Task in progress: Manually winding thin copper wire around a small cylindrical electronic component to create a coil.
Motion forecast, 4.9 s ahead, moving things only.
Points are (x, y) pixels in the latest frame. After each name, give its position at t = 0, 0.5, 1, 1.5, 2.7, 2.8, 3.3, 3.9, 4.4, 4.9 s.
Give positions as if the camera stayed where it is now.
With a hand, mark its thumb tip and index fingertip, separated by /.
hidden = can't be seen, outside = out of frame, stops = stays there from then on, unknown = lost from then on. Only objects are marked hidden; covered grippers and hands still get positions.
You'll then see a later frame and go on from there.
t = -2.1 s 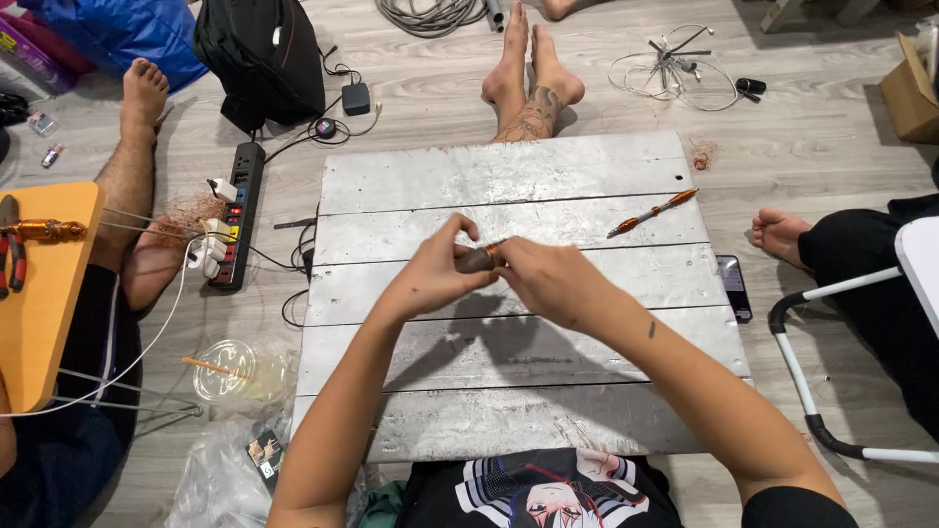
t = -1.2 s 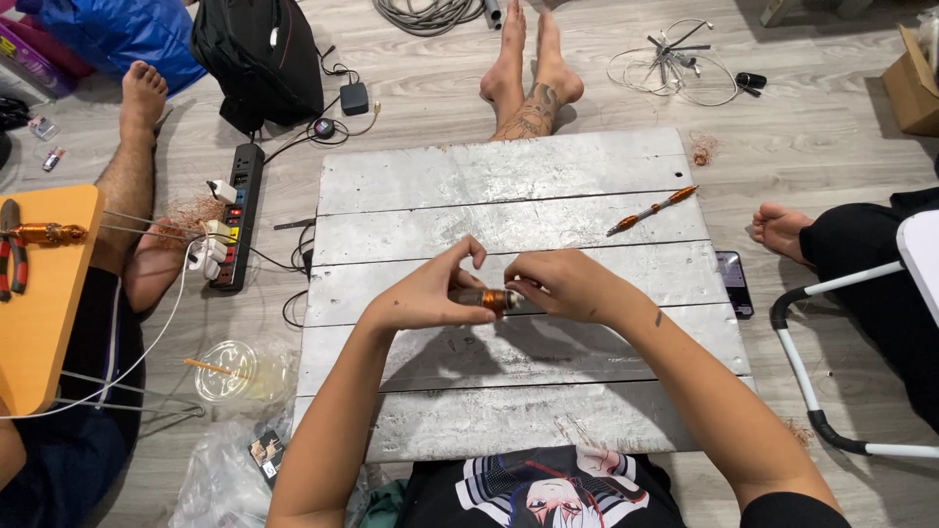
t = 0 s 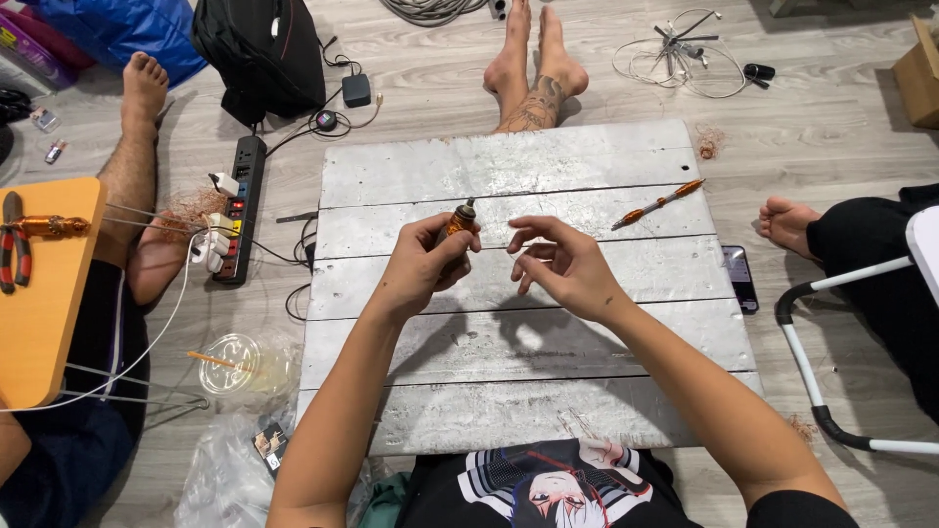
cylindrical motor armature with copper windings: (459, 227) (465, 232) (467, 245) (476, 251) (472, 248) stops
thin copper wire strand: hidden hidden hidden hidden (508, 244) (509, 244) (512, 246) (528, 215) (525, 215) (534, 220)
left hand: (472, 229)/(477, 234) (476, 237)/(481, 232) (478, 241)/(490, 241) (483, 255)/(497, 251) (482, 243)/(497, 244) (479, 243)/(495, 246) (480, 241)/(494, 248) (475, 238)/(488, 247) stops
right hand: (524, 259)/(512, 219) (526, 254)/(513, 212) (520, 252)/(521, 208) (513, 249)/(508, 222) (520, 257)/(511, 231) (513, 269)/(509, 229) (522, 251)/(512, 260) (529, 253)/(523, 268) (518, 261)/(520, 259) (517, 258)/(504, 261)

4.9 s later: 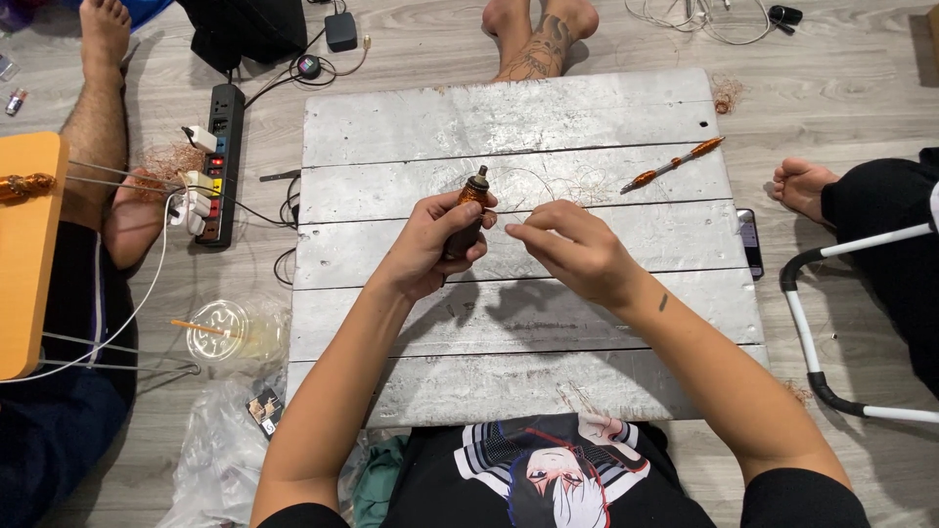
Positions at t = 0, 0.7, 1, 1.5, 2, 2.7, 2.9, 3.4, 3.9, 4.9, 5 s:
right hand: (524, 225)/(510, 229) (525, 222)/(493, 227) (538, 209)/(506, 222) (542, 224)/(521, 218) (512, 250)/(512, 186) (522, 247)/(515, 234) (516, 238)/(507, 240) (505, 252)/(507, 231) (525, 224)/(524, 218) (532, 223)/(530, 221) (533, 225)/(534, 223)

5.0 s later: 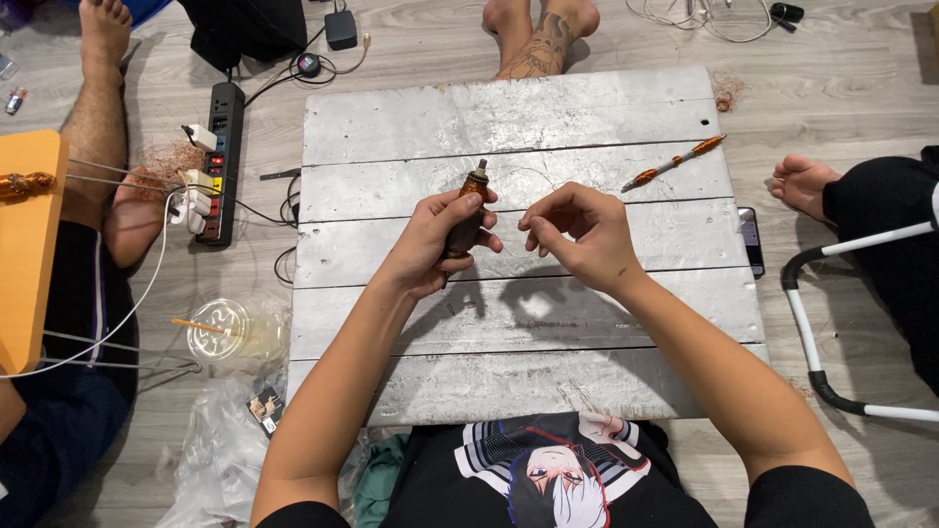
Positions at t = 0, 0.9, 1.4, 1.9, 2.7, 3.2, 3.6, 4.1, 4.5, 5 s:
cylindrical motor armature with copper windings: (468, 207) (471, 207) (470, 207) (471, 207) (484, 213) stops
thin copper wire strand: (543, 175) (542, 173) (542, 172) (541, 172) (561, 176) (561, 171) (560, 167) (561, 169) (555, 172) (554, 174)
left hand: (476, 192)/(490, 199) (478, 195)/(492, 202) (478, 196)/(491, 201) (479, 196)/(493, 201) (496, 212)/(505, 207) (495, 208)/(507, 203) (498, 212)/(510, 208) stops
right hand: (534, 223)/(534, 222) (525, 227)/(526, 222) (528, 225)/(528, 214) (526, 227)/(529, 209) (501, 250)/(508, 219) (511, 238)/(513, 211) (522, 224)/(521, 199) (520, 224)/(514, 210) (524, 218)/(515, 217) (523, 210)/(515, 223)

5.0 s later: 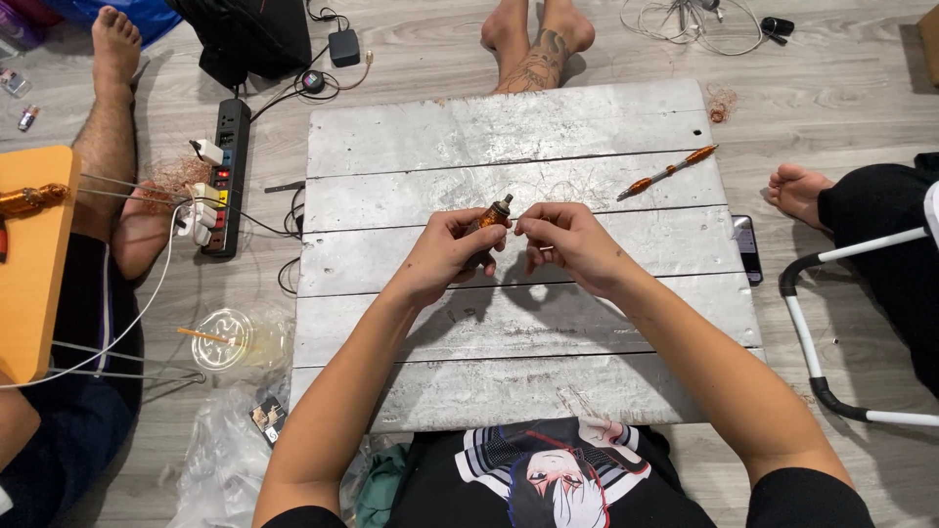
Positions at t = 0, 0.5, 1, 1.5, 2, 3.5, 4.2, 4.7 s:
cylindrical motor armature with copper windings: (489, 223) (488, 221) (481, 219) (475, 216) (467, 218) (464, 214) (457, 206) (437, 194)
thin copper wire strand: (552, 188) (551, 183) (542, 185) (529, 185) (527, 190) (542, 181) (545, 160) hidden
left hand: (500, 228)/(507, 227) (499, 226)/(506, 229) (493, 218)/(498, 223) (488, 214)/(491, 220) (480, 207)/(486, 217) (477, 200)/(480, 211) (467, 194)/(481, 197) (446, 177)/(461, 178)
right hand: (522, 222)/(515, 235) (525, 229)/(519, 221) (546, 209)/(531, 222) (544, 221)/(531, 221) (539, 223)/(525, 245) (537, 237)/(519, 254) (553, 212)/(540, 203) (596, 215)/(605, 222)

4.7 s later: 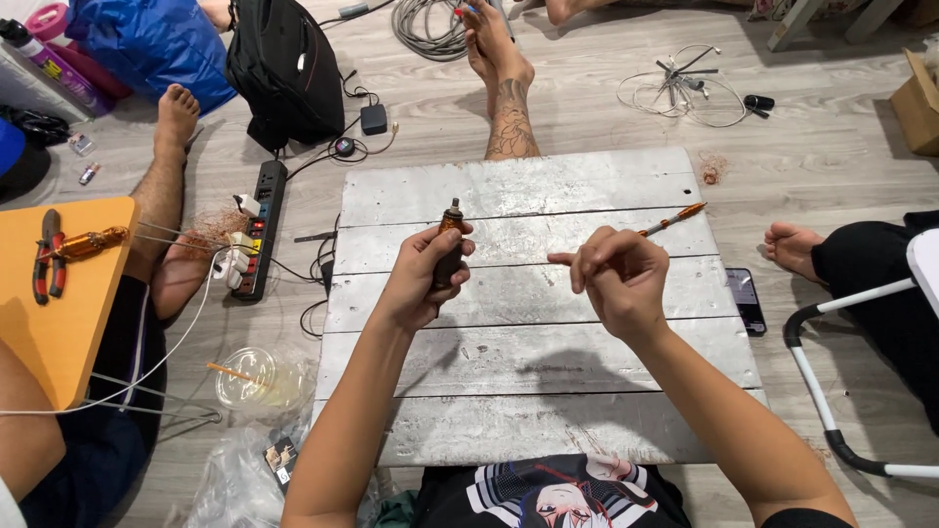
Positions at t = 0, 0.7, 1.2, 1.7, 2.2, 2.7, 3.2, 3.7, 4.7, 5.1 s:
cylindrical motor armature with copper windings: (448, 242) (422, 230) (409, 225) (444, 238) (483, 260) (484, 258) (434, 234) (255, 174) (495, 271) (495, 270)
left hand: (456, 228)/(469, 229) (422, 214)/(437, 214) (411, 209)/(426, 210) (454, 232)/(460, 229) (494, 271)/(500, 268) (494, 268)/(500, 266) (447, 229)/(451, 222) (257, 153)/(262, 150) (514, 285)/(512, 265) (510, 283)/(511, 272)
right hand: (586, 261)/(594, 267) (559, 237)/(549, 238) (531, 270)/(535, 271) (523, 295)/(528, 283) (518, 301)/(503, 259) (518, 304)/(498, 279) (554, 246)/(548, 238) (640, 220)/(632, 219) (539, 280)/(537, 257) (539, 278)/(540, 272)

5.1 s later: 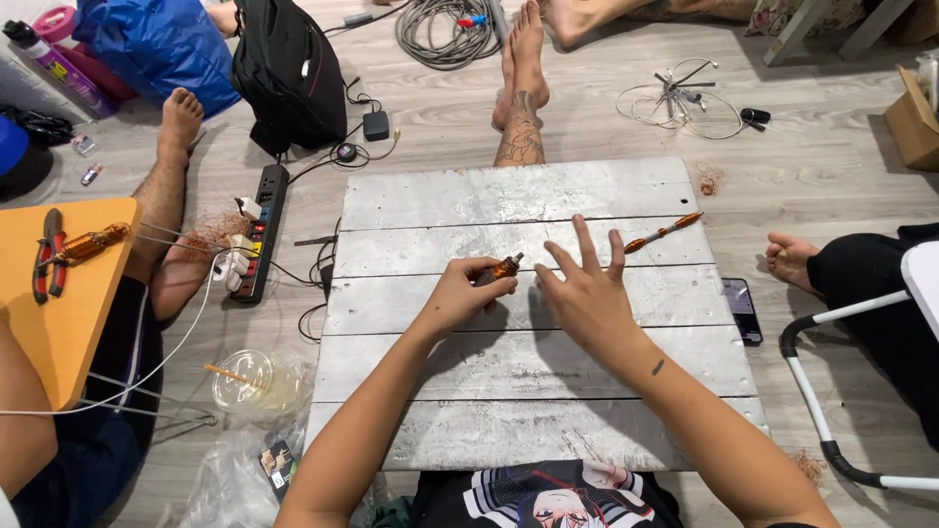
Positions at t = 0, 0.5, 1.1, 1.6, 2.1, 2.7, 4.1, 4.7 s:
cylindrical motor armature with copper windings: (499, 271) (495, 269) (514, 322) (510, 292) (507, 279) (510, 276) (514, 270) (503, 263)
left hand: (513, 284)/(514, 274) (511, 282)/(509, 274) (519, 336)/(515, 322) (524, 305)/(521, 283) (527, 293)/(518, 272) (508, 267)/(526, 267) (520, 274)/(529, 256) (513, 266)/(511, 245)
right hand: (541, 280)/(542, 274) (523, 290)/(518, 295) (533, 301)/(528, 298) (533, 288)/(532, 283) (534, 286)/(533, 282) (541, 279)/(540, 274) (530, 284)/(528, 283) (535, 291)/(532, 287)

